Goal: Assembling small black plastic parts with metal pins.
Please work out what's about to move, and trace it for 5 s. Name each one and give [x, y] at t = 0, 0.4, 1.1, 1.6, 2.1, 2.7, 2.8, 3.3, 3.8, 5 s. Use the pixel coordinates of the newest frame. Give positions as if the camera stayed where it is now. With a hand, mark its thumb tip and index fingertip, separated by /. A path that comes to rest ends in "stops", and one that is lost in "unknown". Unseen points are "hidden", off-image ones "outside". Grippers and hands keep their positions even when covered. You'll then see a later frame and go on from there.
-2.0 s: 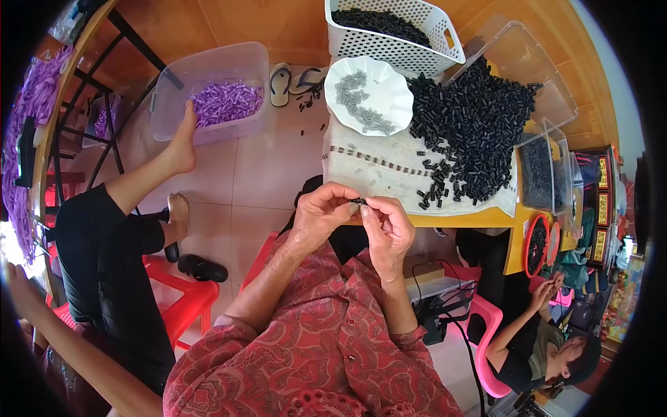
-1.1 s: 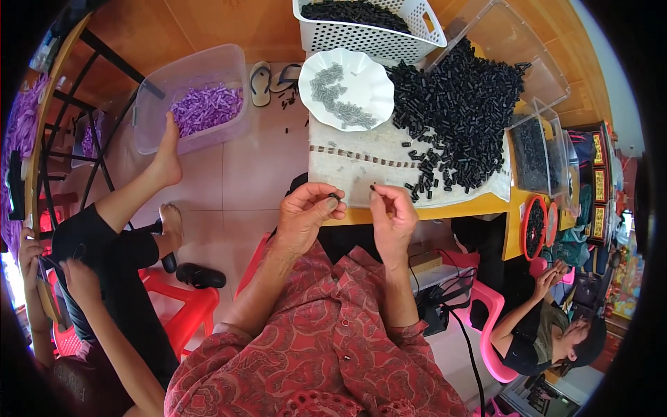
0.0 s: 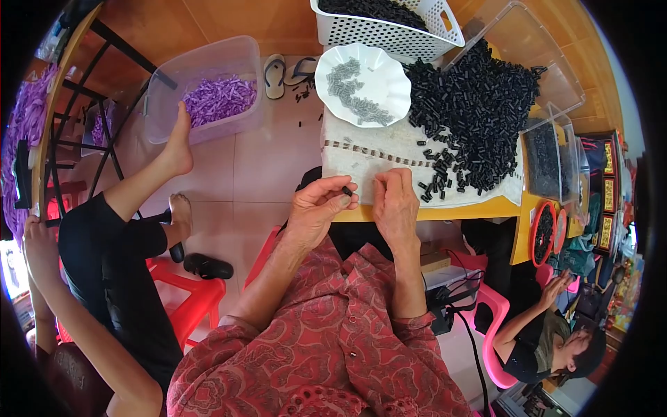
small black plastic plunger: [392, 178] [394, 174] [394, 174] [394, 174] [394, 174] [395, 175] [396, 176] [359, 199] [354, 201] [354, 204]
right hand: [382, 182]/[384, 177] [370, 198]/[375, 196] [358, 202]/[363, 202] [356, 202]/[362, 203] [367, 202]/[371, 203] [402, 180]/[404, 173] [401, 181]/[403, 177] [365, 208]/[367, 199] [359, 210]/[363, 203] [357, 208]/[363, 206]

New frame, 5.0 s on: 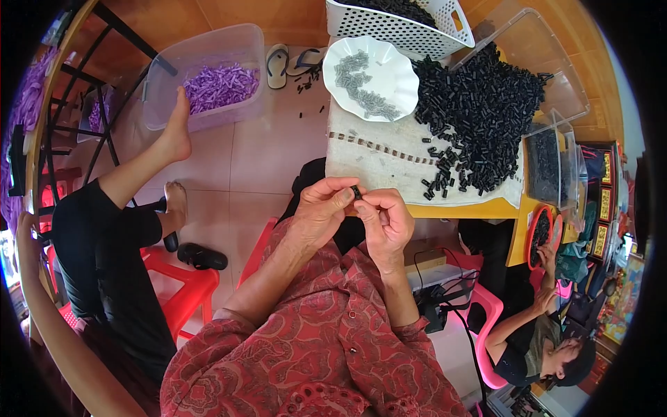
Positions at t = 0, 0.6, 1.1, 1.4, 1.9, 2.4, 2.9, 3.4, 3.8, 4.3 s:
small black plastic barrel: [355, 192] [356, 197] [365, 198] [366, 198] [364, 196] [360, 198] stops
left hand: [345, 192]/[353, 180] [349, 195]/[355, 174] [358, 217]/[365, 181] [359, 216]/[363, 181] [358, 212]/[360, 182] [351, 194]/[361, 177] [353, 196]/[362, 178] [356, 205]/[365, 186] [358, 217]/[363, 185] [354, 202]/[361, 181]
right hand: [360, 203]/[367, 201] [354, 207]/[364, 187] [362, 206]/[374, 190] [362, 206]/[376, 192] [360, 203]/[374, 193] [358, 209]/[372, 190] [359, 211]/[371, 193] [362, 211]/[374, 202] [364, 209]/[377, 200] [369, 212]/[373, 194]

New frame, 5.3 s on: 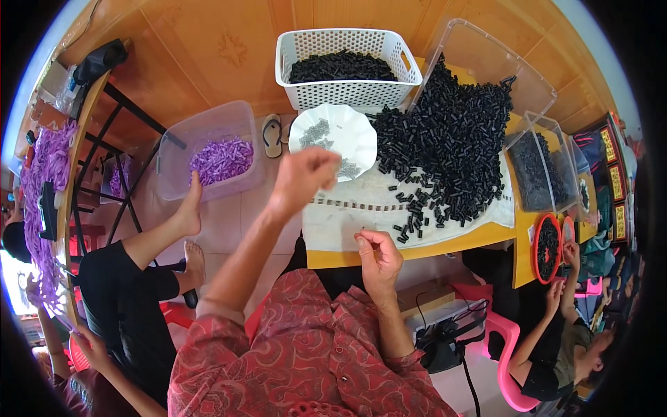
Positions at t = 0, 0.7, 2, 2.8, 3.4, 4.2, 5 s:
small black plastic barrel: [398, 227] [398, 227] [398, 227] [398, 228] [393, 231] [359, 241] [344, 245]
left hand: [334, 167]/[337, 161] [329, 98]/[329, 95] [341, 242]/[343, 240] [387, 232]/[389, 228] [386, 234]/[390, 228] [358, 248]/[361, 235] [341, 251]/[346, 236]
right hand: [361, 240]/[363, 234] [363, 240]/[365, 236] [356, 249]/[355, 240] [403, 246]/[403, 245] [405, 241]/[407, 241] [373, 246]/[376, 242] [357, 248]/[360, 243]

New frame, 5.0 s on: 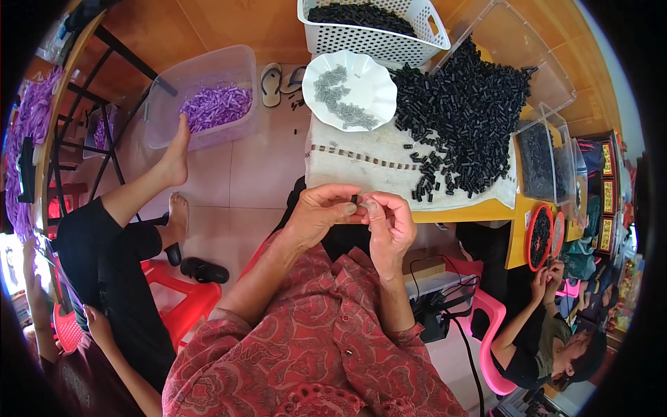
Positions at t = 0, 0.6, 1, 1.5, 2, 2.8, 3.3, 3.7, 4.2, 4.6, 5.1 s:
small black plastic barrel: [354, 199] [340, 198] [345, 198] [344, 197] [348, 201] [347, 201] [344, 198] stops
left hand: [351, 206]/[357, 189] [338, 207]/[340, 188] [341, 203]/[347, 189] [335, 199]/[342, 188] [338, 203]/[346, 190] [342, 205]/[349, 194] [338, 201]/[345, 190] stops
right hand: [371, 203]/[374, 198] [358, 211]/[361, 206] [358, 211]/[361, 205] [358, 209]/[362, 204] [357, 209]/[360, 206] [356, 210]/[361, 205] [393, 188]/[396, 187] [395, 168]/[397, 165] [371, 177]/[372, 173] [380, 174]/[381, 171] [437, 172]/[438, 167]

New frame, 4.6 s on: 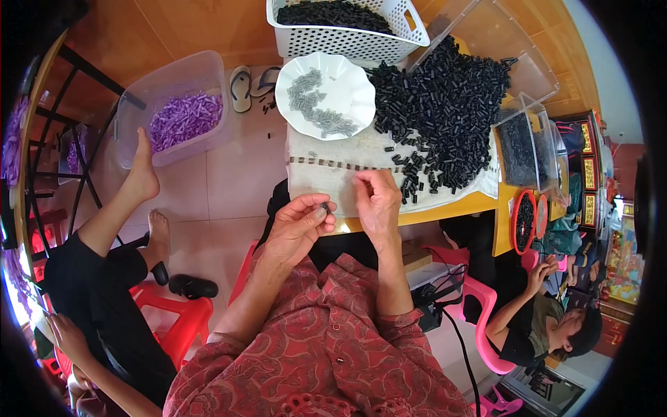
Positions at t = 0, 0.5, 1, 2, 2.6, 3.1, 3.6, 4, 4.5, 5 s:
small black plastic plunger: hidden hidden hidden hidden hidden [413, 145] [369, 190] [352, 202] [341, 208] [332, 213]
right hand: [362, 180]/[363, 176] [419, 172]/[421, 166] [414, 166]/[416, 160] [431, 158]/[429, 150] [419, 147]/[419, 144] [416, 150]/[417, 145] [377, 190]/[372, 181] [357, 207]/[356, 196] [347, 217]/[346, 206] [339, 221]/[339, 213]

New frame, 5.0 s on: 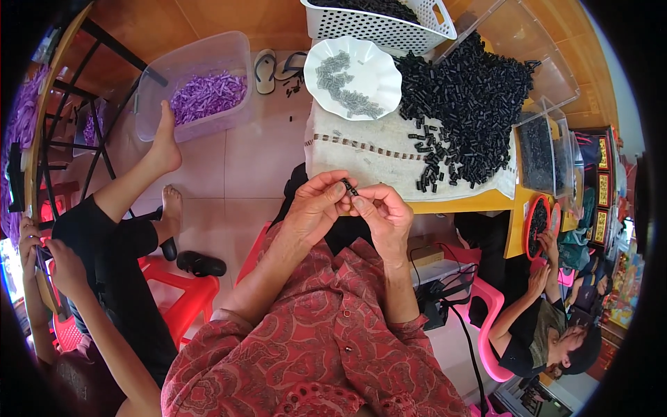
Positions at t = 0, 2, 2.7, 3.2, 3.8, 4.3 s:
small black plastic barrel: [347, 185] [349, 192] [352, 197] [354, 198] [361, 201] [363, 199]
right hand: [360, 201]/[360, 193] [351, 203]/[362, 202] [352, 205]/[368, 194] [350, 208]/[365, 188] [356, 211]/[371, 193] [358, 210]/[374, 193]

